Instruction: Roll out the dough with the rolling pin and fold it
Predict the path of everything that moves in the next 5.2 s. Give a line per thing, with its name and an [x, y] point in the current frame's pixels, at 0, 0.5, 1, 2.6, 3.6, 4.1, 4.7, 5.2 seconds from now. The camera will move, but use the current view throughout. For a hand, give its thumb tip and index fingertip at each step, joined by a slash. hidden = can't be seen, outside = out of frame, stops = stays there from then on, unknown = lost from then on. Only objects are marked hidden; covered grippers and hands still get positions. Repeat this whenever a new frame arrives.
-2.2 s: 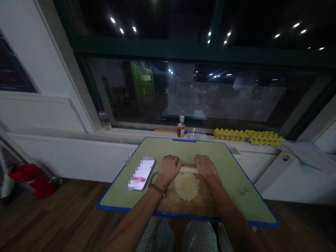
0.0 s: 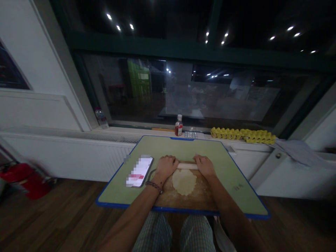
wooden rolling pin: [186, 166] [187, 166] [187, 166] [183, 171] [185, 187] [186, 184] [185, 189] [188, 190]
left hand: [176, 160]/[174, 163] [176, 160]/[174, 163] [176, 160]/[175, 162] [182, 172]/[177, 162] [181, 207]/[179, 185] [180, 177]/[179, 166] [180, 183]/[181, 170] [174, 178]/[173, 166]

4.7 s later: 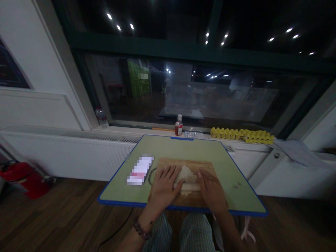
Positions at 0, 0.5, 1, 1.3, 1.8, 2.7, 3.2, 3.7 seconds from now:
wooden rolling pin: [185, 187] [189, 189] [188, 192] [188, 187] [188, 186] [187, 187] [184, 179] [184, 173]
left hand: [181, 181]/[181, 169] [174, 176]/[174, 165] [174, 187]/[175, 174] [176, 177]/[176, 167] [180, 178]/[180, 168] [183, 181]/[183, 170] [185, 168]/[186, 162] [183, 158]/[184, 155]
right hand: [200, 178]/[197, 174] [208, 182]/[203, 172] [209, 186]/[205, 175] [206, 178]/[203, 168] [201, 175]/[198, 169] [197, 177]/[194, 169] [189, 168]/[186, 163] [184, 159]/[182, 156]

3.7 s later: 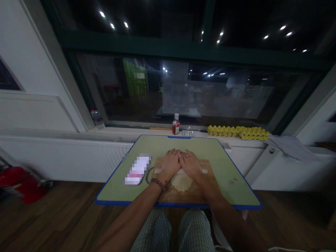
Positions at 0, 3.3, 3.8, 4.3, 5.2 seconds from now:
left hand: [180, 157]/[181, 153] [177, 156]/[174, 153] [177, 156]/[174, 155] [179, 161]/[176, 156] [175, 155]/[169, 154]
right hand: [181, 158]/[179, 155] [177, 160]/[181, 155] [181, 157]/[180, 157] [189, 159]/[189, 157] [192, 156]/[196, 155]

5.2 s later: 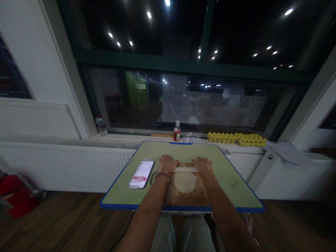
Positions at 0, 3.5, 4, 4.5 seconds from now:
wooden rolling pin: [185, 170] [185, 171] [184, 175] [185, 179]
left hand: [177, 160]/[171, 159] [180, 167]/[179, 166] [182, 168]/[179, 164] [184, 173]/[181, 166]
right hand: [194, 161]/[197, 160] [187, 165]/[189, 160] [188, 165]/[189, 161] [189, 171]/[188, 166]

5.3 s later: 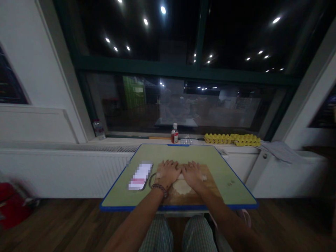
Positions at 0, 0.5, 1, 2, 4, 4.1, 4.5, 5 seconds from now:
wooden rolling pin: [182, 176] [181, 171] [181, 169] stops
left hand: [180, 167]/[178, 164] [179, 161]/[176, 158] stops

